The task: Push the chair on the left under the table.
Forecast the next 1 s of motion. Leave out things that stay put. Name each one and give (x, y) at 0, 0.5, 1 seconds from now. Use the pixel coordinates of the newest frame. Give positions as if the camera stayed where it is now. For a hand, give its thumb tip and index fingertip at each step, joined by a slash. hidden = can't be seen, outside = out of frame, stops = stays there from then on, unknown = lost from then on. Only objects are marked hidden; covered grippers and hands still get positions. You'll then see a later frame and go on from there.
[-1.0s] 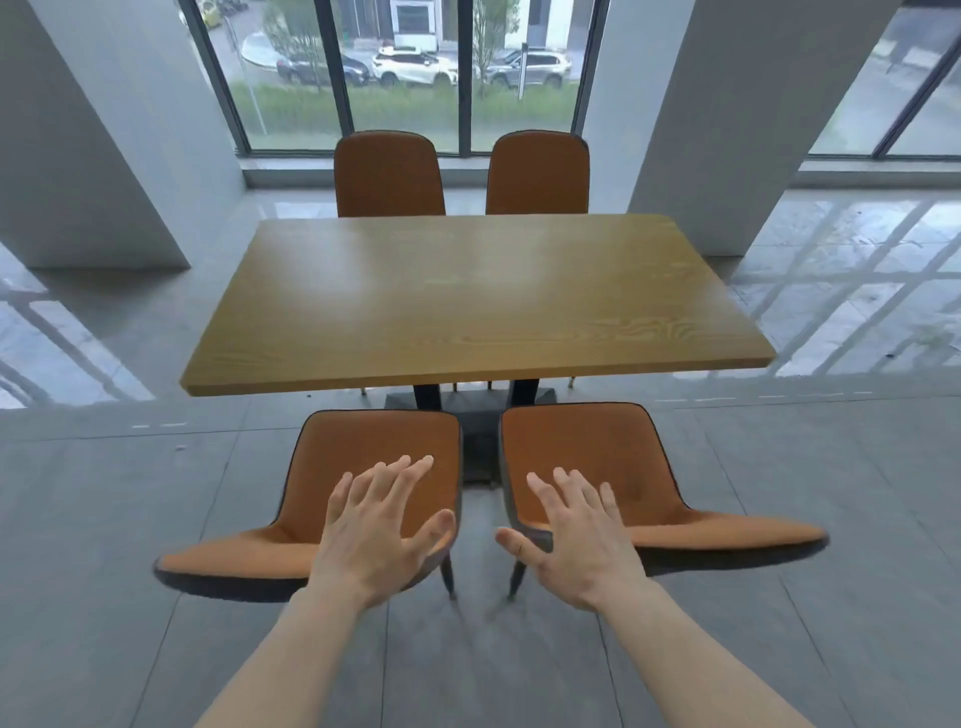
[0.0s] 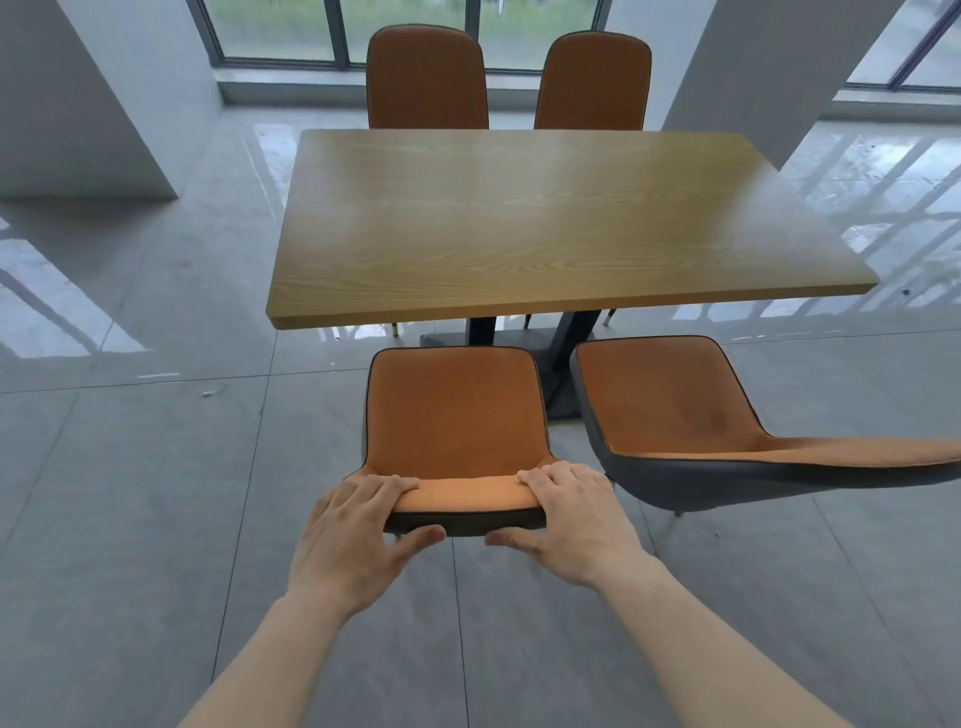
left hand: (440, 524)/(415, 479) (471, 538)/(444, 497) (469, 540)/(441, 496)
right hand: (486, 533)/(520, 471) (516, 543)/(541, 480) (515, 545)/(541, 477)

